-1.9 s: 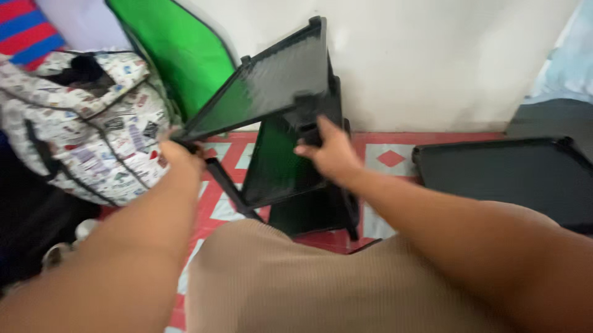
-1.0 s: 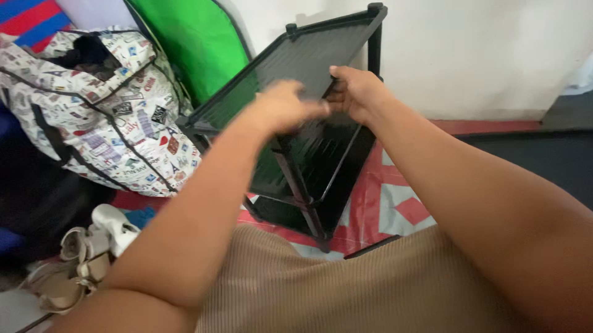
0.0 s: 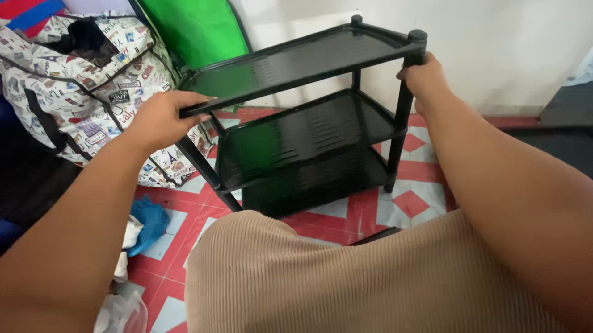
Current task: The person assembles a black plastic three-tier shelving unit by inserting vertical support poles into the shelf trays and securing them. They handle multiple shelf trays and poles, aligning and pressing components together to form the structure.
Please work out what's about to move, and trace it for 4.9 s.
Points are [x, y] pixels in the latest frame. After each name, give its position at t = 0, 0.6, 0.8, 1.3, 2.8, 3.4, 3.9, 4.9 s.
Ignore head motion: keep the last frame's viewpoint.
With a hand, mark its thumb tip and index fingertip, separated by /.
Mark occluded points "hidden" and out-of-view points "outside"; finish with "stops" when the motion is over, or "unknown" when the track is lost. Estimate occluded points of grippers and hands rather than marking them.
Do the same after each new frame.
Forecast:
black plastic shelf frame with poles: [306, 143] [304, 146] [309, 145] [332, 153] [303, 140] [301, 145] [306, 144] [288, 129]
black shelf tray with capped corners: [296, 65] [301, 69] [304, 66] [293, 69] [289, 66] [345, 40] [508, 19] [484, 120]
left hand: [208, 120]/[214, 98] [204, 118]/[211, 103] [211, 114]/[217, 97] [414, 75]/[405, 95] [392, 59]/[401, 65] [415, 63]/[425, 75] [425, 76]/[410, 76] [389, 72]/[388, 65]
right hand: [401, 74]/[407, 61] [401, 80]/[405, 65] [404, 83]/[409, 68] [405, 85]/[410, 77] [411, 94]/[411, 82] [469, 42]/[447, 48] [554, 59]/[567, 44] [488, 139]/[506, 145]

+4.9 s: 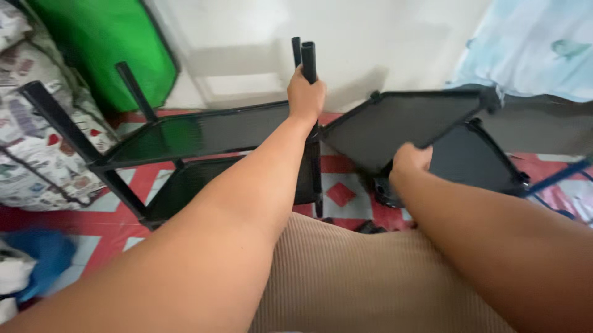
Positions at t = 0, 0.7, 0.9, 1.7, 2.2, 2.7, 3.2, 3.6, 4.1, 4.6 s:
black plastic shelf frame with poles: [218, 143] [205, 138] [205, 132] [204, 127] [208, 122] [212, 128] [231, 143] [261, 141] [278, 134] [283, 107]
black shelf tray with capped corners: [403, 125] [373, 158] [370, 156] [326, 166] [327, 161] [353, 163] [447, 143] [483, 149] [453, 152] [474, 152]
black shelf tray with open corner sockets: [468, 162] [468, 162] [468, 162] [468, 162] [468, 162] [468, 162] [468, 162] [468, 162] [468, 162] [379, 125]
left hand: [316, 82]/[315, 76] [291, 71]/[290, 67] [276, 60]/[270, 54] [269, 55]/[264, 49] [273, 62]/[269, 56] [276, 59]/[272, 54] [310, 74]/[305, 70] [336, 90]/[334, 84] [352, 102]/[347, 92] [362, 103]/[356, 99]
right hand: [408, 142]/[422, 147] [374, 204]/[367, 210] [367, 205]/[362, 211] [371, 195]/[372, 206] [364, 188]/[365, 203] [392, 194]/[391, 198] [493, 174]/[482, 182] [535, 174]/[515, 184] [468, 185]/[447, 194] [405, 197]/[401, 206]

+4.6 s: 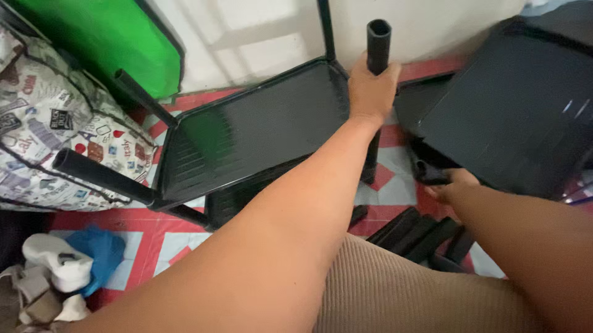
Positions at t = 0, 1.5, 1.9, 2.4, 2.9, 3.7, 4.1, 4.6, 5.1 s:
black plastic shelf frame with poles: [255, 134] [204, 234] [186, 294] stops
black shelf tray with open corner sockets: [426, 116] [443, 82] [424, 84] [385, 97] [469, 105] [323, 73] [239, 77] [203, 89] [201, 92]
left hand: [394, 64]/[385, 59] [366, 116]/[357, 87] [348, 131]/[342, 103] [320, 13]/[322, 26] outside/[295, 11] [183, 89]/[184, 94] [83, 116]/[97, 120] [70, 149]/[81, 152] [43, 149]/[75, 142]
right hand: [447, 170]/[441, 179] [431, 66]/[430, 68] [446, 63]/[447, 66] [439, 12]/[424, 15] [343, 27]/[331, 44] [426, 60]/[413, 64] [327, 65]/[324, 72] [280, 100]/[279, 108] [309, 84]/[306, 87]

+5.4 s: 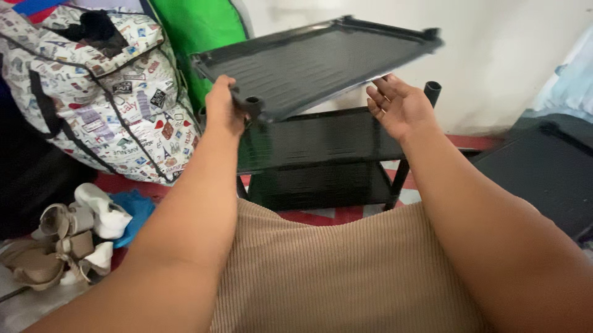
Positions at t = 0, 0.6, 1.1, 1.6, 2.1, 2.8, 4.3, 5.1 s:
black shelf tray with open corner sockets: [315, 67] [304, 61] [305, 52] [324, 42] [309, 86] [303, 64] [319, 75] [325, 75]
left hand: [230, 76]/[239, 77] [328, 66]/[315, 68] [347, 68]/[327, 66] [207, 56]/[255, 60] [235, 69]/[255, 79] [295, 81]/[297, 82] [173, 88]/[191, 96] [189, 76]/[190, 101]
right hand: [393, 81]/[386, 77] [399, 63]/[372, 72] [403, 69]/[392, 74] [443, 68]/[434, 77] [426, 76]/[413, 91] [427, 51]/[382, 60] [440, 75]/[416, 73] [436, 73]/[415, 72]

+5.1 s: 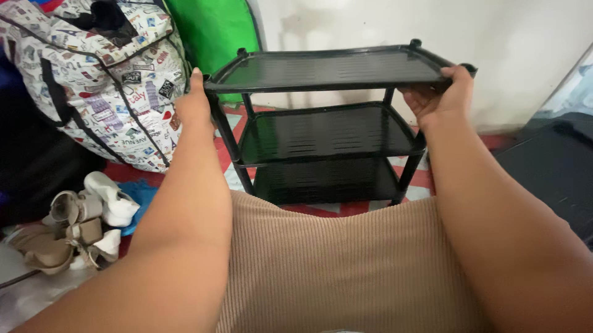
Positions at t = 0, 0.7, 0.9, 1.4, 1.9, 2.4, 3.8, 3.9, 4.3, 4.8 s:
black plastic shelf frame with poles: [324, 139] [325, 139] [321, 140] [325, 140] [325, 139] [323, 140] [326, 132] [327, 131] [325, 127] [327, 121]
left hand: [197, 68]/[198, 94] [195, 72]/[208, 95] [194, 73]/[208, 96] [196, 76]/[205, 90] [199, 73]/[210, 89] [205, 80]/[212, 96] [199, 81]/[211, 92] [199, 81]/[211, 92] [195, 83]/[209, 90] [192, 84]/[207, 91]
right hand: [447, 69]/[425, 68] [446, 64]/[420, 65] [447, 62]/[422, 62] [452, 57]/[427, 62] [453, 54]/[430, 57] [454, 60]/[433, 64] [454, 49]/[445, 57] [453, 50]/[445, 58] [454, 51]/[446, 56] [459, 46]/[454, 49]

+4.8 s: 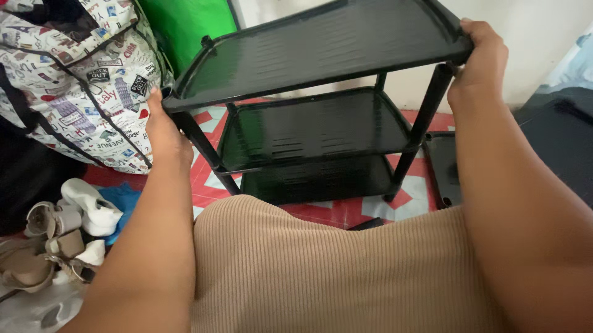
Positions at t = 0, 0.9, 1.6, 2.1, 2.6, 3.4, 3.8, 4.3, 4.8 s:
black shelf tray with open corner sockets: [320, 54] [320, 53] [310, 61] [310, 59] [305, 57] [311, 56] [316, 52] [312, 60] [313, 59]
left hand: [152, 89]/[174, 95] [155, 86]/[175, 88] [151, 82]/[172, 86] [156, 84]/[175, 91] [152, 80]/[172, 89] [162, 79]/[175, 86] [155, 71]/[194, 89] [169, 75]/[189, 89] [169, 72]/[190, 89]
right hand: [472, 24]/[465, 28] [470, 27]/[459, 35] [464, 38]/[459, 45] [464, 40]/[457, 47] [459, 39]/[449, 49] [460, 39]/[445, 51] [478, 19]/[440, 47] [460, 34]/[448, 48] [474, 34]/[442, 59]

